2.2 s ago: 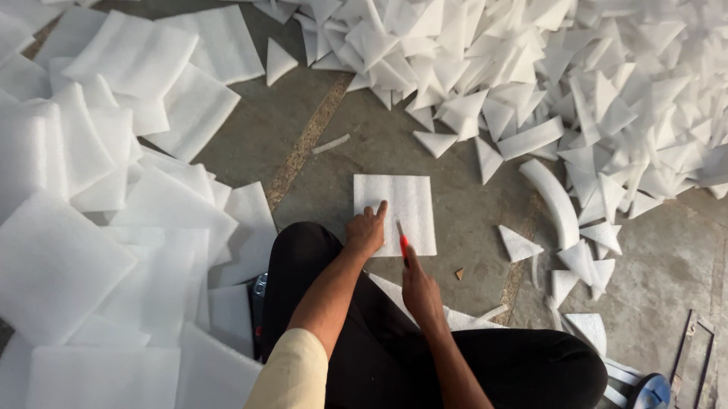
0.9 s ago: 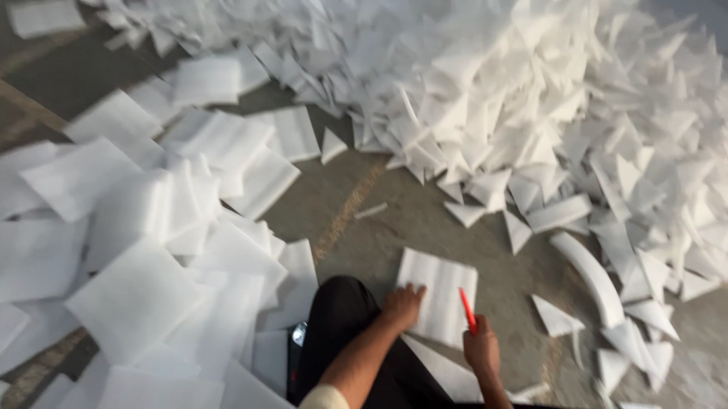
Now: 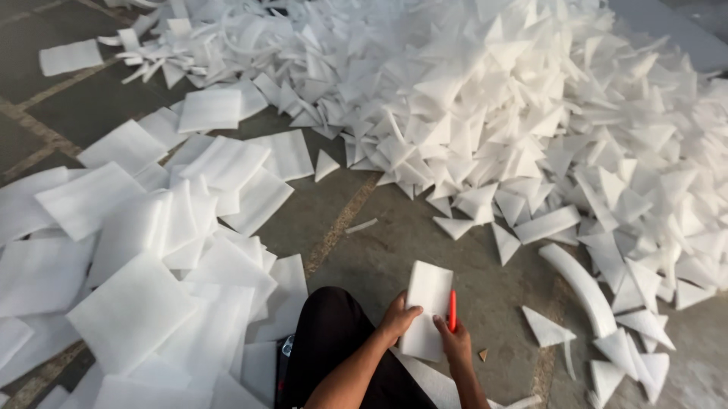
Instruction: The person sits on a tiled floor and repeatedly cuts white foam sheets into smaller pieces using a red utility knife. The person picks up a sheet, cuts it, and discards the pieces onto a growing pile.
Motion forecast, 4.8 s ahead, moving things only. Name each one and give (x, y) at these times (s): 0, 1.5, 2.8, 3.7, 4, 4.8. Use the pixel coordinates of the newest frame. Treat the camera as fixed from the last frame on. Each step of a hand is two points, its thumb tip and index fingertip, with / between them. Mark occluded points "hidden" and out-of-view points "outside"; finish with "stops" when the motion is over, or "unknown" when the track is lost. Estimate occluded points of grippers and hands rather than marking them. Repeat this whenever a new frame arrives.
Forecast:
red utility knife: (453, 309) (482, 315) (481, 298) (488, 311) (540, 319) (518, 296)
white foam sheet: (231, 273) (231, 273) (244, 258) (405, 260) (477, 323) (474, 340)
left hand: (422, 309)/(421, 296) (418, 309)/(410, 297) (311, 268)/(283, 230) (428, 295)/(435, 280) (445, 354)/(457, 357) (457, 297)/(466, 307)
right hand: (435, 317)/(437, 321) (454, 325)/(470, 328) (475, 301)/(461, 307) (473, 319)/(479, 308) (523, 318)/(528, 318) (482, 318)/(482, 318)

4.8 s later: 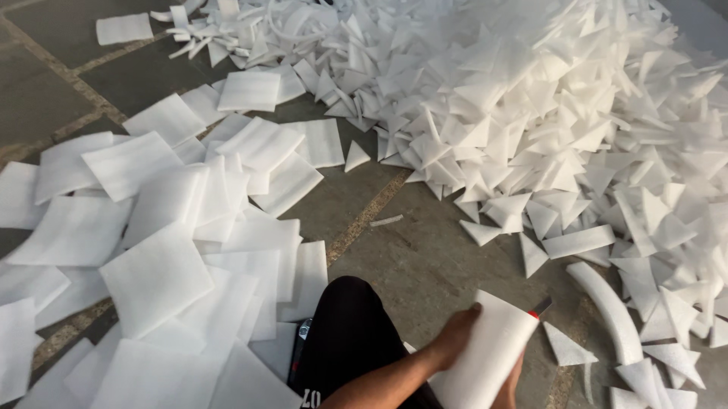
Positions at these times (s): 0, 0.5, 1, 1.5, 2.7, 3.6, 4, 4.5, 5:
red utility knife: (537, 311) (519, 332) (482, 325) (486, 329) (425, 253) (447, 367) (451, 371) (447, 371) (450, 319)
white foam sheet: (487, 352) (412, 288) (427, 292) (423, 293) (426, 295) (438, 294) (441, 300) stops
left hand: (473, 306)/(481, 317) (406, 272)/(363, 262) (422, 289)/(420, 273) (407, 292)/(418, 263) (411, 321)/(412, 273) (418, 308)/(417, 295) (421, 313)/(423, 291) (419, 322)/(419, 281) (419, 335)/(420, 283)
right hand: (497, 330)/(497, 330) (495, 337)/(510, 328) (480, 339)/(476, 332) (486, 347)/(486, 339) (425, 271)/(428, 250) (440, 396)/(454, 361) (442, 396)/(459, 361) outside/(457, 371) (450, 350)/(459, 317)

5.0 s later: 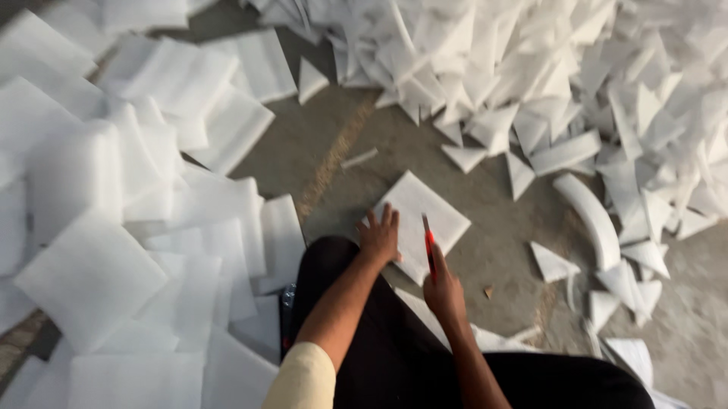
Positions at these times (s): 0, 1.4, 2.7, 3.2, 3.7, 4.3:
red utility knife: (430, 245) (430, 317) (430, 307) (433, 259) (424, 206) (452, 267)
left hand: (399, 262)/(396, 210) (402, 268)/(395, 215) (405, 254)/(401, 214) (408, 258)/(412, 216) (404, 250)/(408, 216) (405, 255)/(414, 223)
right hand: (431, 275)/(439, 243) (440, 356)/(435, 316) (440, 349)/(436, 307) (439, 292)/(442, 258) (426, 232)/(428, 202) (452, 287)/(459, 267)

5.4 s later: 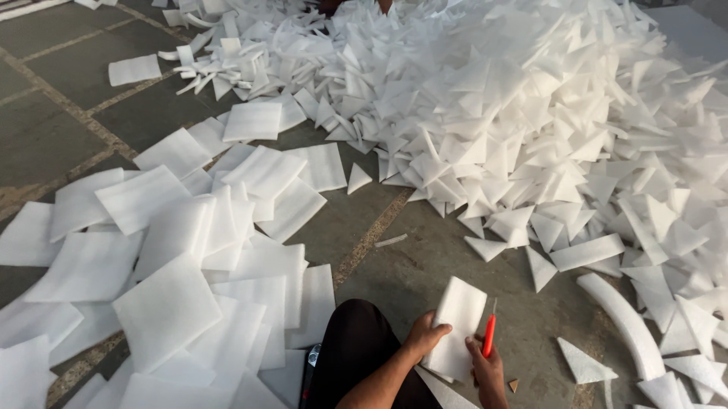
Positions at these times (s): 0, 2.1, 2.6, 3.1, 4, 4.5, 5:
red utility knife: (489, 333) hidden hidden (567, 339) hidden hidden (532, 303)
white foam sheet: (455, 328) hidden hidden (467, 395) hidden hidden hidden
white foam sheet: (268, 266) (268, 266) (268, 266) (268, 266) (285, 273) (278, 258) (343, 244)

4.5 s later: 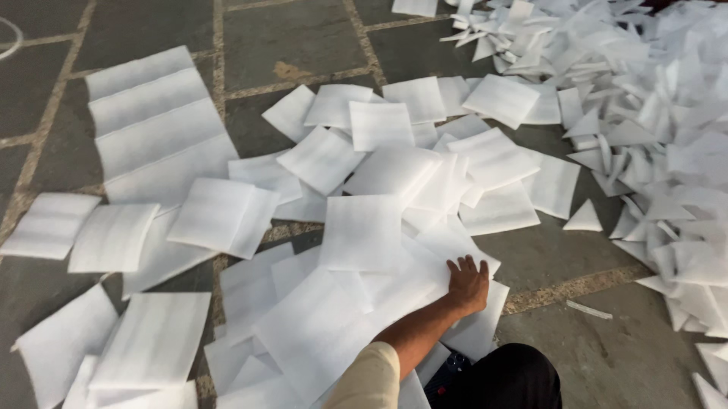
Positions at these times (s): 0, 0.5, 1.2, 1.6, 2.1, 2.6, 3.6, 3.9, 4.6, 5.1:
red utility knife: hidden outside outside outside (575, 360) (571, 363) outside (582, 361) outside (566, 401)
white foam sheet: (457, 259) (585, 324) (569, 388) (561, 381) (561, 379) (561, 375) (565, 386) (567, 382) (568, 381) (564, 392)
left hand: (479, 296)/(480, 258) (574, 354)/(602, 348) (519, 383)/(542, 369) (506, 394)/(543, 356) (514, 401)/(547, 364) (519, 397)/(548, 365) outside/(549, 373) outside/(550, 373) outside/(547, 372) outside/(543, 378)

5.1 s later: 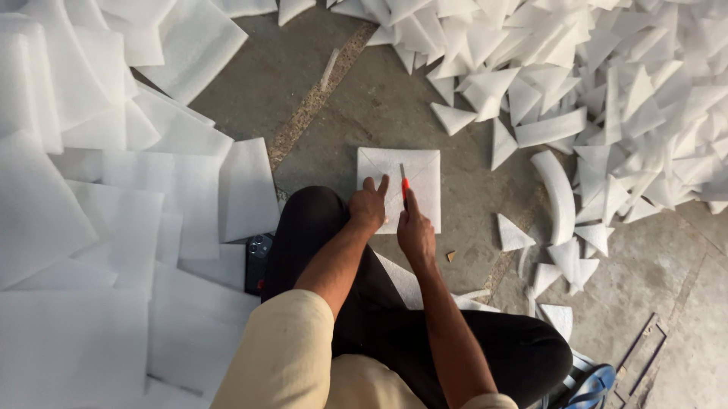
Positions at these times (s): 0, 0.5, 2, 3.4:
red utility knife: (405, 189) (403, 180) (403, 162) (435, 228)
white foam sheet: (399, 191) (400, 190) (398, 183) (406, 229)
left hand: (387, 222)/(383, 174) (387, 219)/(384, 174) (383, 204)/(388, 168) (409, 229)/(393, 199)
right hand: (405, 212)/(412, 188) (406, 201)/(407, 179) (402, 182)/(409, 158) (421, 236)/(420, 230)

